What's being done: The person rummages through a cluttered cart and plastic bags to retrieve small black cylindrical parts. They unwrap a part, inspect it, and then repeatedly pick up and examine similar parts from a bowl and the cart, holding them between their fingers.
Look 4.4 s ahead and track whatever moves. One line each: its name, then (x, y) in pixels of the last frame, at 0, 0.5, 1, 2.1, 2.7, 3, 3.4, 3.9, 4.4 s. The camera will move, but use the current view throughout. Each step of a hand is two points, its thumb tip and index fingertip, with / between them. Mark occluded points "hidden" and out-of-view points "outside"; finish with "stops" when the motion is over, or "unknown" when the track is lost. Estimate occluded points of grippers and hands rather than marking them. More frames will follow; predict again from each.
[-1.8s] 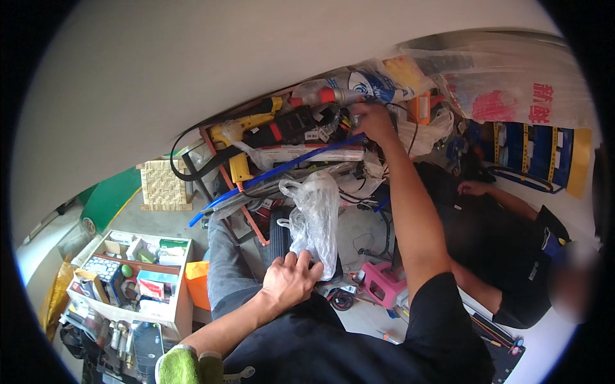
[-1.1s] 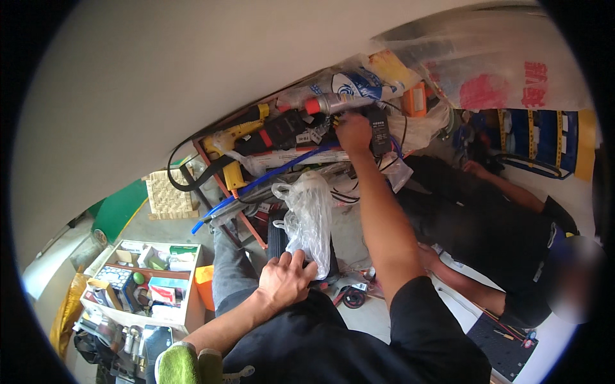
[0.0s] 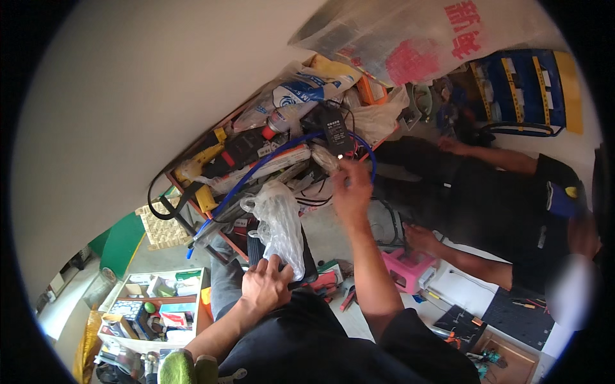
black power adapter: (333, 130) (299, 178) (281, 193) stops
plastic bag with blue logo: (298, 93) (298, 93) (316, 89) (352, 193) (346, 206) (348, 203) (349, 237) (357, 233) (280, 169)
left hand: (284, 287)/(284, 275) (279, 289)/(279, 279) (285, 288)/(285, 279) (286, 291)/(284, 279) (286, 288)/(286, 279) (285, 289)/(284, 278) (263, 280)/(260, 262) (256, 283)/(251, 274) (262, 282)/(260, 273)
right hand: (335, 171)/(341, 159) (313, 190)/(310, 159) (286, 118)/(270, 92) (300, 206)/(292, 181) (307, 219)/(297, 200) (294, 211)/(291, 193) (211, 237)/(212, 226) (229, 233)/(228, 220) (232, 152)/(241, 130)

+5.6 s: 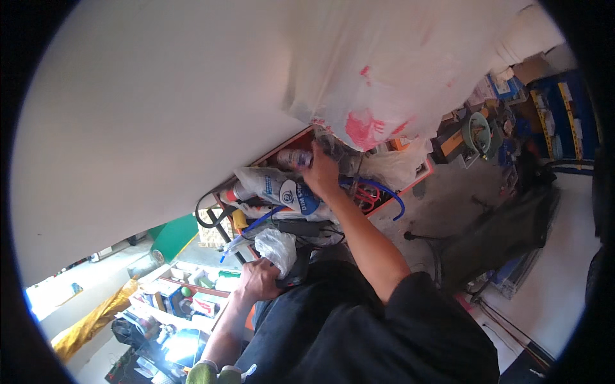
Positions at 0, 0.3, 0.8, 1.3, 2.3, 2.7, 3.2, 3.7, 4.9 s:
printed aerosol can with red cap: (296, 157) (299, 169) (299, 199) (318, 191) stops
black round part in clear wrap: (338, 156) (338, 156) (338, 156) (338, 156) (338, 156) (319, 142) (352, 148) (355, 180) hidden
yellow filled plastic bag: (354, 126) (354, 126) (354, 126) (354, 126) (354, 126) (354, 126) (354, 126) (354, 126) (289, 168)
left hand: (279, 286)/(273, 276) (275, 283)/(274, 274) (278, 284)/(278, 273) (282, 277)/(275, 268) (283, 274)/(278, 263) (282, 272)/(277, 262) (284, 271)/(279, 260) (287, 271)/(282, 260) (281, 269)/(275, 260)
right hand: (299, 168)/(313, 148) (303, 183)/(310, 157) (314, 216)/(299, 188) (299, 181)/(295, 165) (355, 191)/(356, 177) (314, 176)/(310, 149) (371, 151)/(373, 136) (372, 185)/(372, 168) (298, 168)/(304, 162)

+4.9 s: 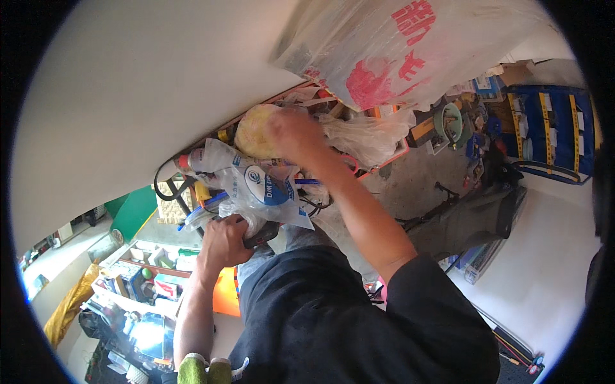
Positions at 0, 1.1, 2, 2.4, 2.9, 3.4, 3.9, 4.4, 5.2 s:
metal part in clear bag: hidden (323, 154) (351, 155) (275, 136) (270, 132) stops
whitish plastic bag of parts: (367, 136) (367, 136) (367, 136) (367, 136) (367, 136) (343, 142) (348, 134) (352, 133) (335, 132)
left hand: (248, 246)/(241, 235) (247, 245)/(240, 235) (250, 244)/(241, 235) (248, 242)/(241, 234) (251, 242)/(245, 232) (251, 243)/(245, 232) (249, 243)/(244, 232) (249, 243)/(244, 232) (255, 240)/(247, 220)
right hand: (270, 131)/(276, 125) (326, 164)/(336, 145) (331, 179)/(339, 140) (271, 151)/(273, 129) (322, 116)/(320, 109) (332, 160)/(338, 144) (348, 157)/(357, 124) (349, 150)/(358, 121) (312, 148)/(326, 127)

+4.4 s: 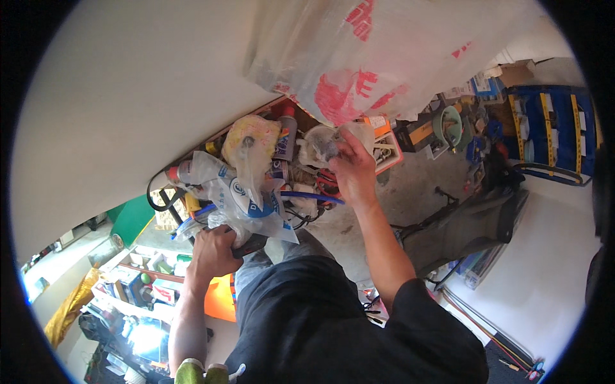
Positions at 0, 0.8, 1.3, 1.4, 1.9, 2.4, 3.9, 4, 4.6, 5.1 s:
whitish plastic bag of parts: (327, 146) (318, 143) (336, 123) (333, 123) (369, 139) (413, 163) stops
steel canister: hidden (342, 128) (342, 128) (342, 128) (342, 128) (342, 128) (343, 136) (346, 142) (362, 182) (362, 182)
orange box with white label: (378, 125) (378, 125) (378, 125) (378, 125) (378, 125) (378, 125) (378, 125) (378, 125) (374, 113) (330, 136)
left hand: (235, 256)/(230, 246) (241, 253)/(233, 234) (239, 251)/(236, 236) (241, 250)/(236, 237) (234, 247)/(221, 234) (239, 242)/(230, 228) (247, 244)/(230, 225) (247, 243)/(232, 224) (241, 242)/(228, 225) (242, 242)/(232, 225)
right hand: (331, 161)/(341, 129) (298, 157)/(311, 135) (252, 115)/(263, 112) (247, 115)/(260, 111) (253, 133)/(274, 110) (334, 174)/(331, 168) (318, 148)/(344, 119) (308, 161)/(331, 128) (359, 135)/(385, 113) (317, 160)/(340, 133)

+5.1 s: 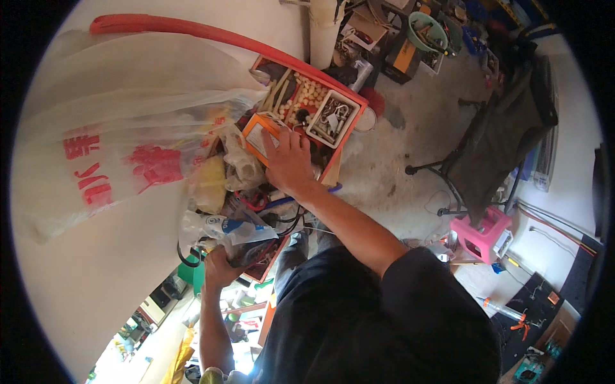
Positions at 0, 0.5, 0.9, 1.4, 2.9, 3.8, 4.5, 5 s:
orange box with white label: (263, 139) (276, 127) stops
small black cylindrical part: hidden hidden hidden hidden (348, 296) (350, 148) hidden hidden
left hand: (248, 263)/(235, 252) (244, 262)/(236, 246) (245, 263)/(231, 253) (240, 258)/(224, 247) (336, 290)/(335, 286) (342, 129)/(341, 129) (286, 107)/(276, 111) (389, 118)/(381, 116)
right hand: (273, 163)/(269, 130) (249, 89)/(258, 68) (201, 161)/(200, 146) (213, 156)/(217, 136) (384, 252)/(377, 237) (468, 133)/(465, 127) (484, 139)/(482, 134) (497, 95)/(494, 93)

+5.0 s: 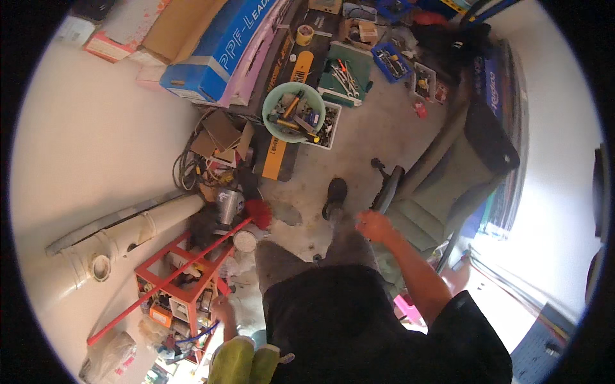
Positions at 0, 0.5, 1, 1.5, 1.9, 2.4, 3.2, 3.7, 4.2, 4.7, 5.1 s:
small black cylindrical part: hidden hidden hidden hidden hidden (305, 196) (296, 154) (277, 69) (246, 81) (237, 278) (248, 379)
dark cylindrical socket: hidden hidden hidden hidden (299, 118) (298, 90) (285, 66) (293, 49) (268, 67) (238, 273) (244, 379)
left hand: (221, 298)/(217, 296) (316, 214)/(293, 196) (329, 200)/(305, 187) (335, 200)/(311, 191) (336, 203)/(312, 195) (336, 200)/(312, 191) (268, 72)/(286, 64) (290, 79)/(270, 63) (265, 88)/(236, 72) (233, 290)/(231, 270) (249, 383)/(243, 373)
right hand: (359, 225)/(361, 217) (341, 153)/(342, 146) (293, 122)/(293, 107) (303, 117)/(303, 115) (302, 118)/(306, 116) (299, 93)/(297, 82) (293, 67)/(266, 31) (296, 61)/(279, 26) (278, 85)/(262, 64) (250, 289)/(216, 276) outside/(237, 382)

